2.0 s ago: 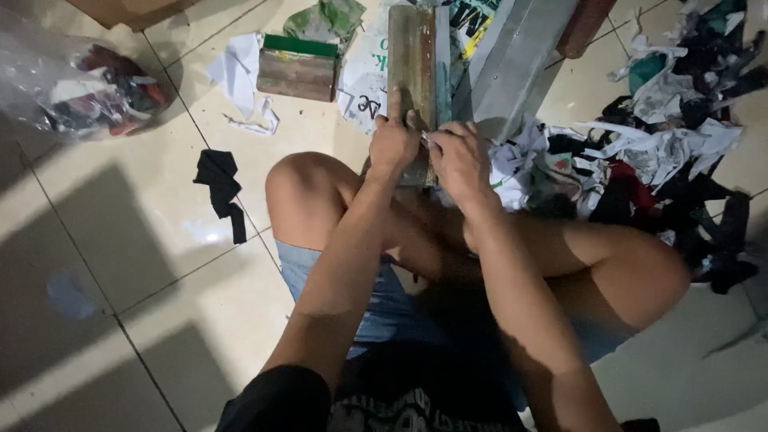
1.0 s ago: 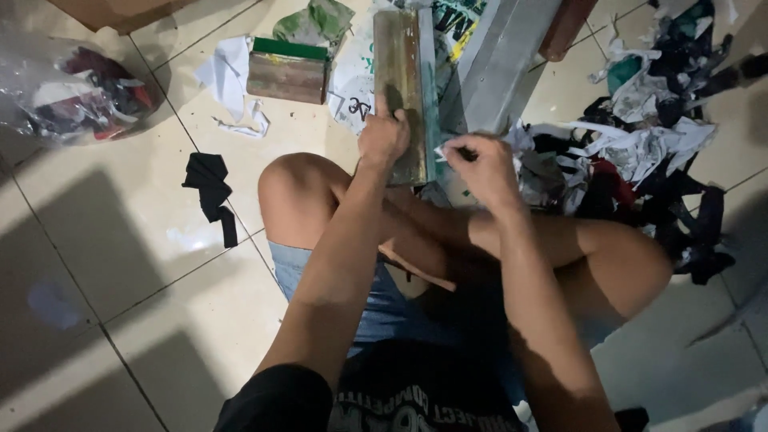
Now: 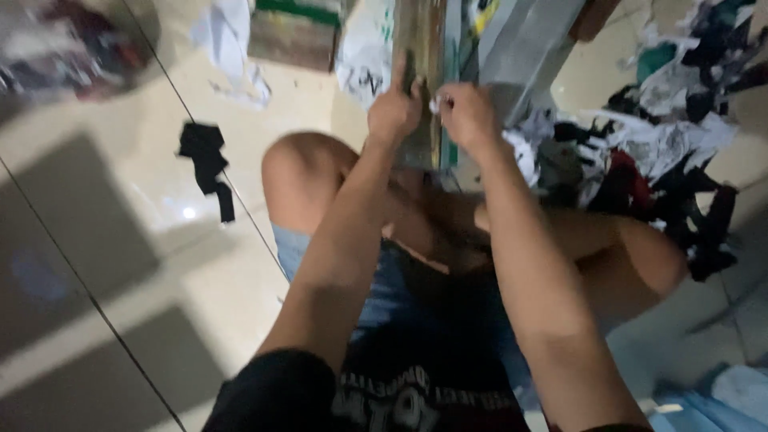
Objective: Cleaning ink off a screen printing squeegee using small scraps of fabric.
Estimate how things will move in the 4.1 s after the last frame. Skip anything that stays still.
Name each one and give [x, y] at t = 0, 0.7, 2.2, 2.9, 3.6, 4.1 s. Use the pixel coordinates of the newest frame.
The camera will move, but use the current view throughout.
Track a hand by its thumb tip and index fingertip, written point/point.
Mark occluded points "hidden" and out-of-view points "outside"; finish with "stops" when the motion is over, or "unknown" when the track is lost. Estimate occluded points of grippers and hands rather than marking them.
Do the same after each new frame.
small crumpled white fabric scrap: [437, 104] [431, 110] [433, 166] [441, 106] [455, 161] [443, 156]
right hand: [440, 101]/[433, 105] [433, 112]/[437, 121] [441, 173]/[434, 176] [440, 110]/[437, 102] [454, 174]/[451, 165] [438, 169]/[436, 165]

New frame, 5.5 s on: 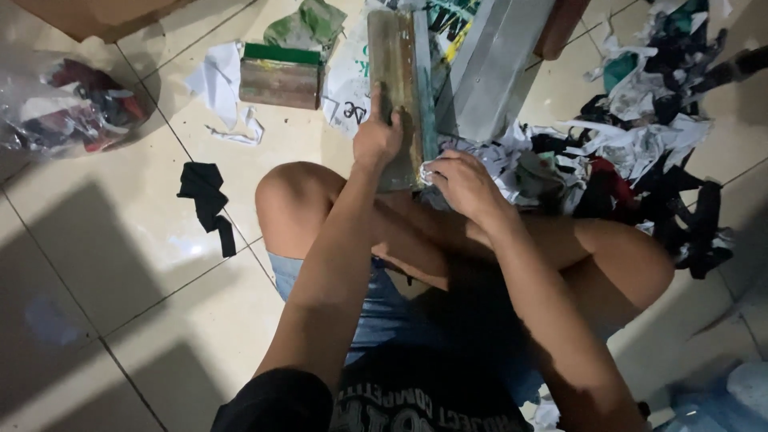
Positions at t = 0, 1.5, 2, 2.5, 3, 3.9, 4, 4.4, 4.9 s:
small crumpled white fabric scrap: [427, 173] [389, 95] [408, 118] [430, 143] [455, 173] [418, 167] [415, 150] [404, 169] [403, 176]
left hand: [399, 112]/[378, 88] [379, 105]/[373, 83] [388, 108]/[374, 84] [394, 106]/[380, 82] [396, 119]/[382, 108] [396, 107]/[379, 77] stops
right hand: [430, 175]/[427, 172] [395, 78]/[393, 83] [405, 114]/[404, 127] [413, 153]/[410, 166] [465, 171]/[464, 168] [422, 166]/[422, 159] [419, 159]/[417, 146] [406, 177]/[407, 172] [406, 180]/[405, 172]

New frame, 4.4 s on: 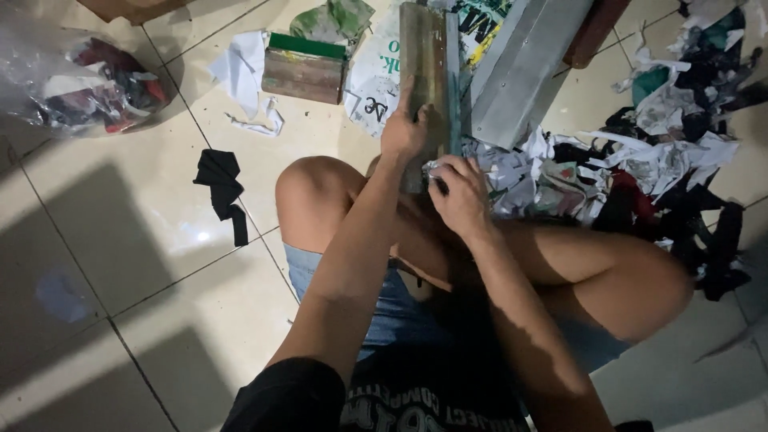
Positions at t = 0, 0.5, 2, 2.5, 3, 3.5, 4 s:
small crumpled white fabric scrap: [431, 170] [431, 177] [422, 173] [440, 182] [459, 192] [493, 176] [486, 179]
right hand: [432, 179]/[434, 173] [434, 181]/[433, 174] [441, 183]/[421, 174] [445, 199]/[429, 196] [473, 198]/[460, 194] [499, 174]/[503, 171] [492, 177]/[496, 171]

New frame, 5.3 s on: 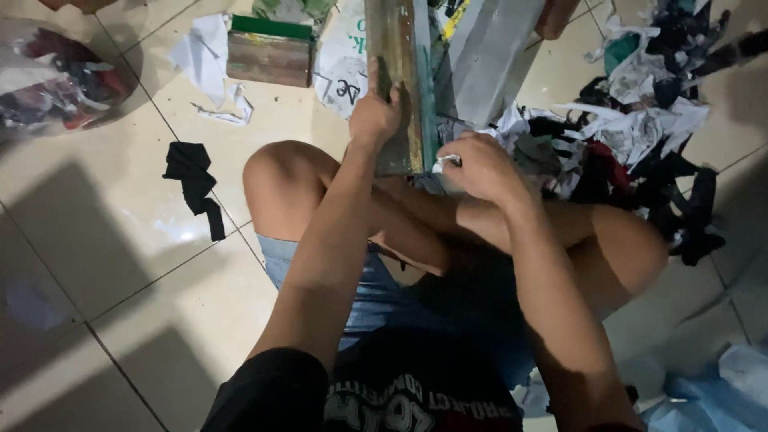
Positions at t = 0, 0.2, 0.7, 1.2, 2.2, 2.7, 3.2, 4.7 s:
long wooden squeegee with teal blade: [400, 82] [398, 77] [402, 77] [401, 80] [398, 82] [394, 77] [391, 74] [384, 64]
small crumpled white fabric scrap: [443, 162] [433, 159] [427, 156] [419, 157] [430, 152] [424, 154] [405, 60] hidden
left hand: [397, 85]/[371, 57] [396, 85]/[372, 56] [400, 84]/[377, 54] [397, 79]/[372, 51] [391, 83]/[372, 59] [389, 85]/[368, 62] [390, 80]/[366, 56] [377, 79]/[362, 44]
right hand: [447, 162]/[438, 155] [433, 160]/[436, 160] [428, 153]/[430, 157] [423, 159]/[420, 152] [429, 160]/[430, 150] [426, 161]/[426, 155] [408, 46]/[408, 57] [388, 109]/[386, 95]

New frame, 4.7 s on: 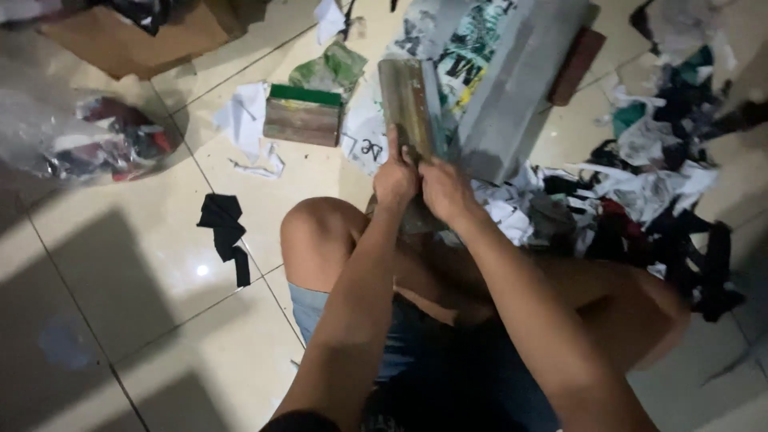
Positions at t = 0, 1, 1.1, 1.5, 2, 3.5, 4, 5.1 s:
long wooden squeegee with teal blade: [414, 142] [421, 153] stops
small crumpled white fabric scrap: hidden [428, 146] [431, 144] [419, 105] hidden [493, 193] [490, 193] [429, 132]
left hand: [408, 155]/[394, 125] [417, 148]/[407, 149] [422, 145]/[406, 131] [417, 145]/[402, 129] [419, 146]/[404, 128] [424, 151]/[401, 134] [421, 147]/[401, 130] [421, 148]/[406, 135]
right hand: [415, 176]/[413, 163] [435, 147]/[431, 145] [435, 146]/[429, 145] [422, 107]/[419, 102] [419, 128]/[422, 138] [506, 191]/[509, 191] [497, 197]/[500, 194] [432, 133]/[429, 130]

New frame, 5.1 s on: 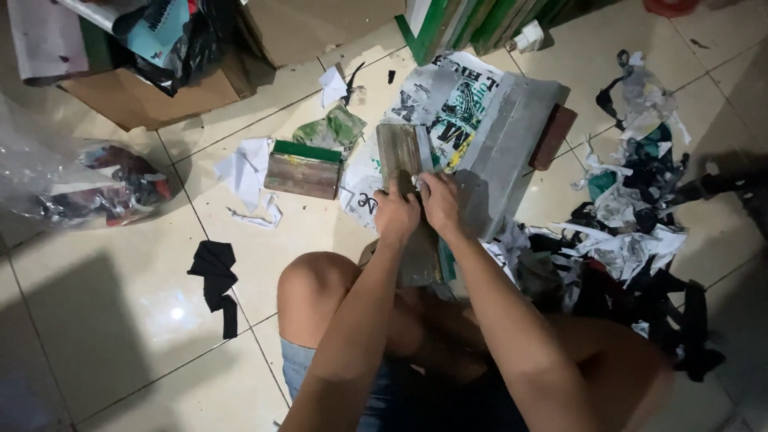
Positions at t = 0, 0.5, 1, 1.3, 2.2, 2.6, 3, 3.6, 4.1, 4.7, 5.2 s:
small crumpled white fabric scrap: [419, 181] [428, 186] [481, 246] [537, 225] hidden hidden hidden hidden hidden hidden hidden
white fabric strip: hidden hidden hidden hidden [604, 222] [626, 239] [489, 239] [470, 279] [481, 266] [476, 263] [479, 259]
left hand: [411, 196]/[397, 183] [415, 204]/[412, 205] [436, 212]/[428, 179] [493, 247]/[493, 244] [533, 283]/[540, 276] [538, 278]/[539, 269] [497, 231]/[490, 230] [483, 258]/[471, 271] [488, 258]/[490, 271] [476, 250]/[468, 248] [477, 260]/[470, 269]
right hand: [422, 182]/[419, 179] [432, 192]/[423, 180] [485, 251]/[482, 245] [547, 226]/[540, 225] [606, 241]/[601, 247] [636, 227]/[633, 224] [489, 239]/[488, 234] [471, 271]/[476, 277] [473, 263]/[475, 264] [483, 260]/[477, 253] [490, 262]/[486, 246]

